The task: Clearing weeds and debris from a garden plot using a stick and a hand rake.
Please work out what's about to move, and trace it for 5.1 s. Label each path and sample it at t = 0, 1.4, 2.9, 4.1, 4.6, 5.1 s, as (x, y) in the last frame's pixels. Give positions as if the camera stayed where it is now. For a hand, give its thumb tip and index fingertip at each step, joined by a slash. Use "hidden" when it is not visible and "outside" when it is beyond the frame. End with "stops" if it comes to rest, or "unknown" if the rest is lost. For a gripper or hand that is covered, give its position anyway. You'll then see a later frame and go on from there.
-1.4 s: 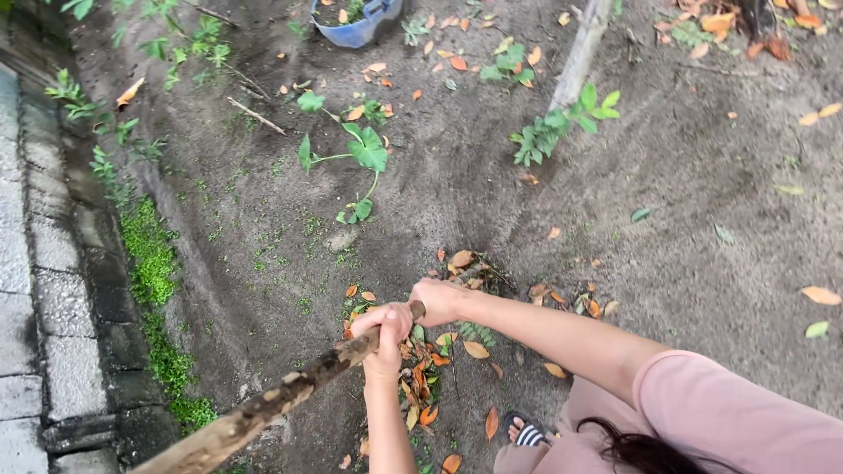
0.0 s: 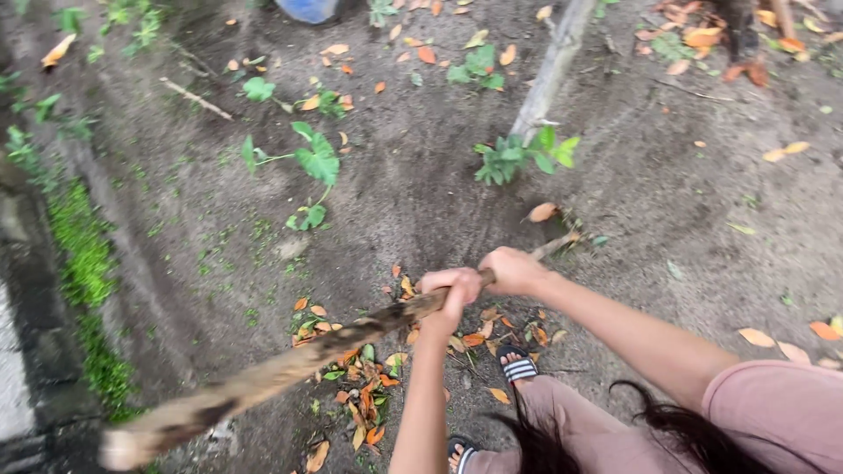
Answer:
rake with long wooden handle: (402, 313) (312, 443) (357, 197) (258, 130) (165, 88) (199, 61)
left hand: (469, 276)/(470, 295) (352, 389)/(353, 402) (373, 134)/(370, 149) (261, 75)/(258, 89) (154, 26)/(157, 42) (175, 16)/(180, 23)
right hand: (488, 286)/(488, 280) (374, 364)/(373, 352) (382, 154)/(380, 151) (294, 115)/(295, 110) (203, 74)/(203, 70) (209, 57)/(207, 56)

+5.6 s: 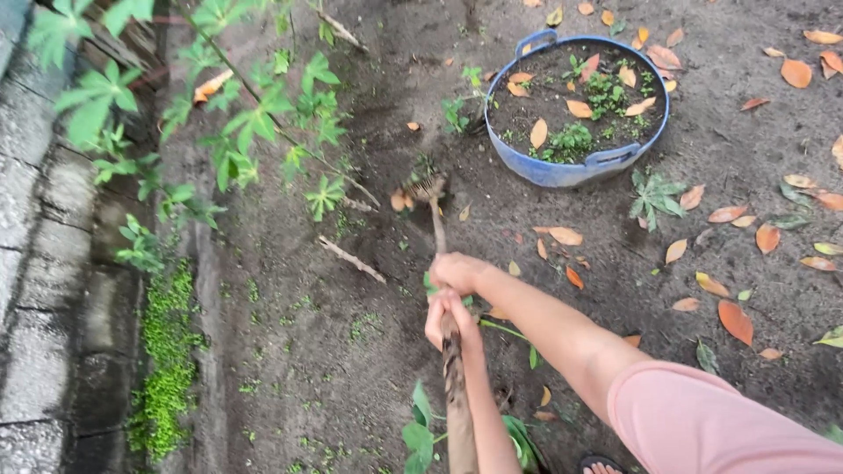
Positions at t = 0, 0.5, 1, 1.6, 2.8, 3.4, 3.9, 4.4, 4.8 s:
rake with long wooden handle: (450, 342) (375, 368) (459, 324) (502, 451) outside outside outside outside outside
left hand: (450, 291)/(451, 307) (343, 389)/(364, 404) (468, 275)/(472, 284) (524, 424)/(527, 440) (674, 463)/outside outside outside outside outside
right hand: (435, 294)/(447, 286) (382, 360)/(386, 353) (459, 264)/(462, 260) (484, 383)/(503, 371) (584, 371)/(590, 366) outside outside (543, 429)/(540, 421) (491, 403)/(493, 403)

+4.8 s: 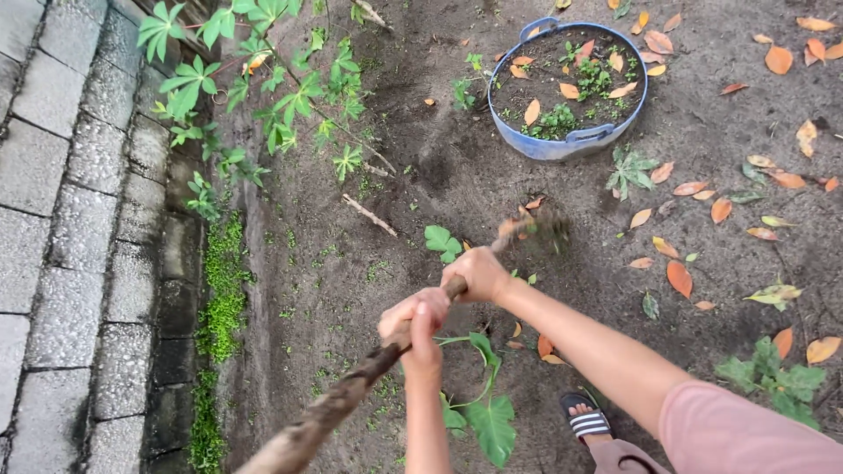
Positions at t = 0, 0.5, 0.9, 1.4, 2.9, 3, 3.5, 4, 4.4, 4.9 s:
rake with long wooden handle: (389, 353) (468, 356) (403, 399) (448, 426) (613, 333) (569, 338) (601, 321) (655, 353) (520, 378) (779, 328)
left hand: (421, 302)/(430, 327) (504, 322)/(491, 338) (449, 355)/(444, 379) (464, 389)/(471, 403) (664, 314)/(652, 319) (627, 308)/(619, 319) (697, 300)/(690, 308) (725, 341)/(701, 344) (608, 397)/(589, 410) outside
right hand: (451, 290)/(452, 289) (496, 310)/(506, 308) (452, 333)/(457, 331) (470, 368)/(469, 365) (624, 284)/(636, 279) (611, 301)/(616, 293) (668, 281)/(668, 269) (689, 315)/(697, 301) (610, 355)/(617, 354) outside

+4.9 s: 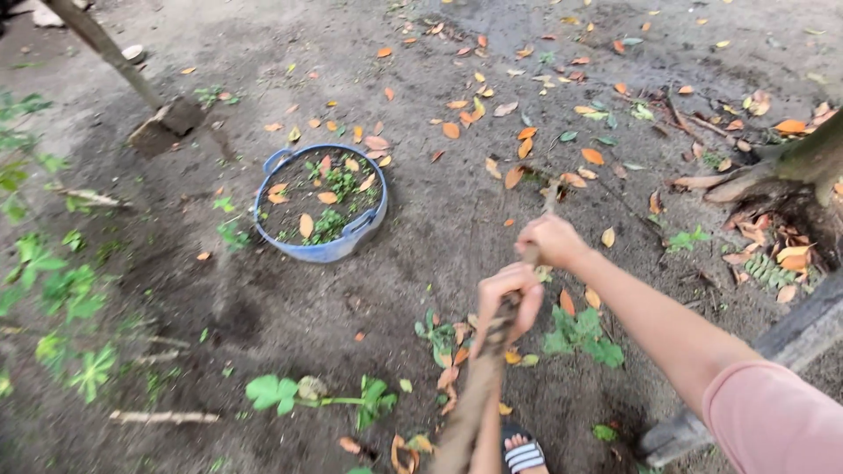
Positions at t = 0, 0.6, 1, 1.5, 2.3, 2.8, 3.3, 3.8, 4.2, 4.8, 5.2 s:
rake with long wooden handle: (501, 329) (503, 348) outside outside outside outside outside outside outside outside outside
left hand: (535, 287)/(531, 293) (533, 310)/(529, 314) outside outside outside outside outside outside outside unknown
right hand: (523, 253)/(525, 250) (529, 303)/(531, 293) (445, 466)/(451, 451) outside (452, 431)/(450, 420) outside outside outside outside outside outside

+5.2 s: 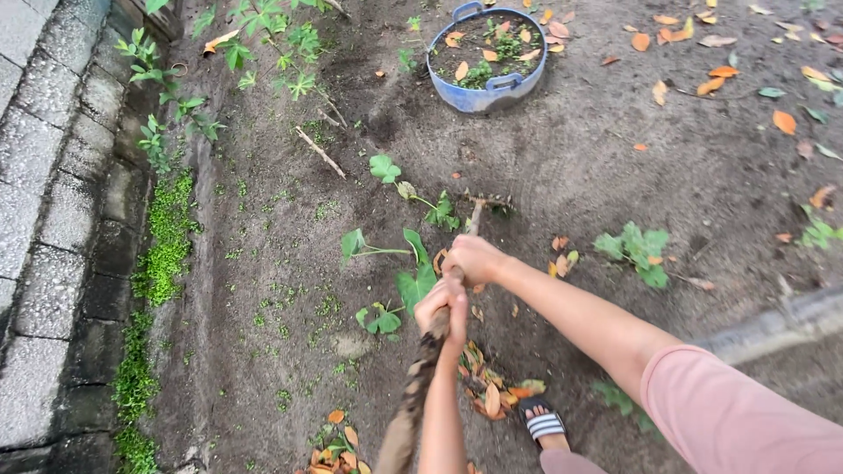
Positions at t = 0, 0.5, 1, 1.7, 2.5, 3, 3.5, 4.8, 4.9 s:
rake with long wooden handle: (433, 340) (462, 242) (468, 308) outside (444, 260) (392, 269) (348, 271) outside outside
left hand: (460, 292)/(454, 305) (466, 190)/(463, 201) (474, 290)/(470, 304) outside (453, 220)/(446, 227) (404, 223)/(406, 235) (353, 231)/(360, 244) outside outside
right hand: (458, 281)/(456, 276) (472, 197)/(468, 195) (463, 283)/(469, 278) (453, 466)/(454, 463) (451, 217)/(453, 213) (418, 240)/(422, 234) (371, 242)/(371, 238) outside outside

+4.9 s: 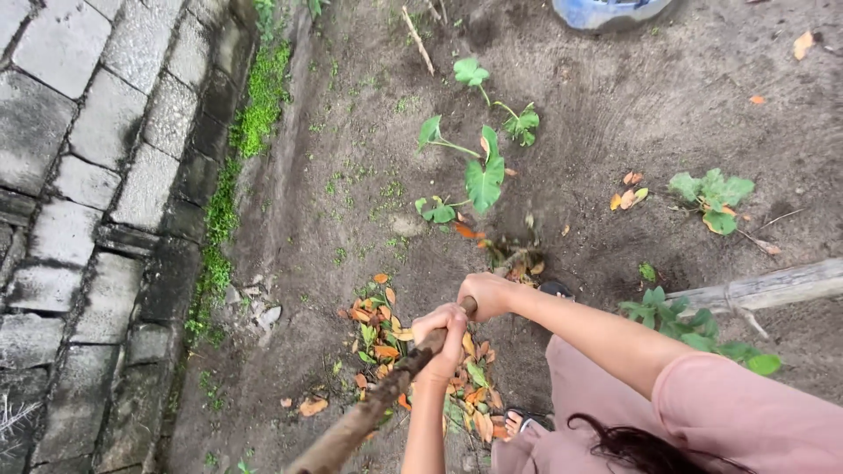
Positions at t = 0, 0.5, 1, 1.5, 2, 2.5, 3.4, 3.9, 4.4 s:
rake with long wooden handle: (421, 355) (453, 257) (481, 211) (502, 243) (450, 306) (561, 289) (448, 274) (535, 278) (522, 256)
left hand: (462, 315)/(454, 337) (502, 203)/(498, 215) (509, 150)/(508, 162) (520, 198)/(513, 211) (484, 267)/(474, 280) (609, 247)/(597, 252) (516, 260)/(512, 272) (602, 244)/(593, 253) (589, 237)/(574, 241)
right hand: (470, 319)/(472, 312) (499, 217)/(501, 214) (500, 172)/(500, 167) (512, 216)/(515, 209) (487, 276)/(486, 268) (585, 237)/(583, 230) (516, 267)/(518, 266) (592, 236)/(593, 238) (571, 242)/(577, 241)

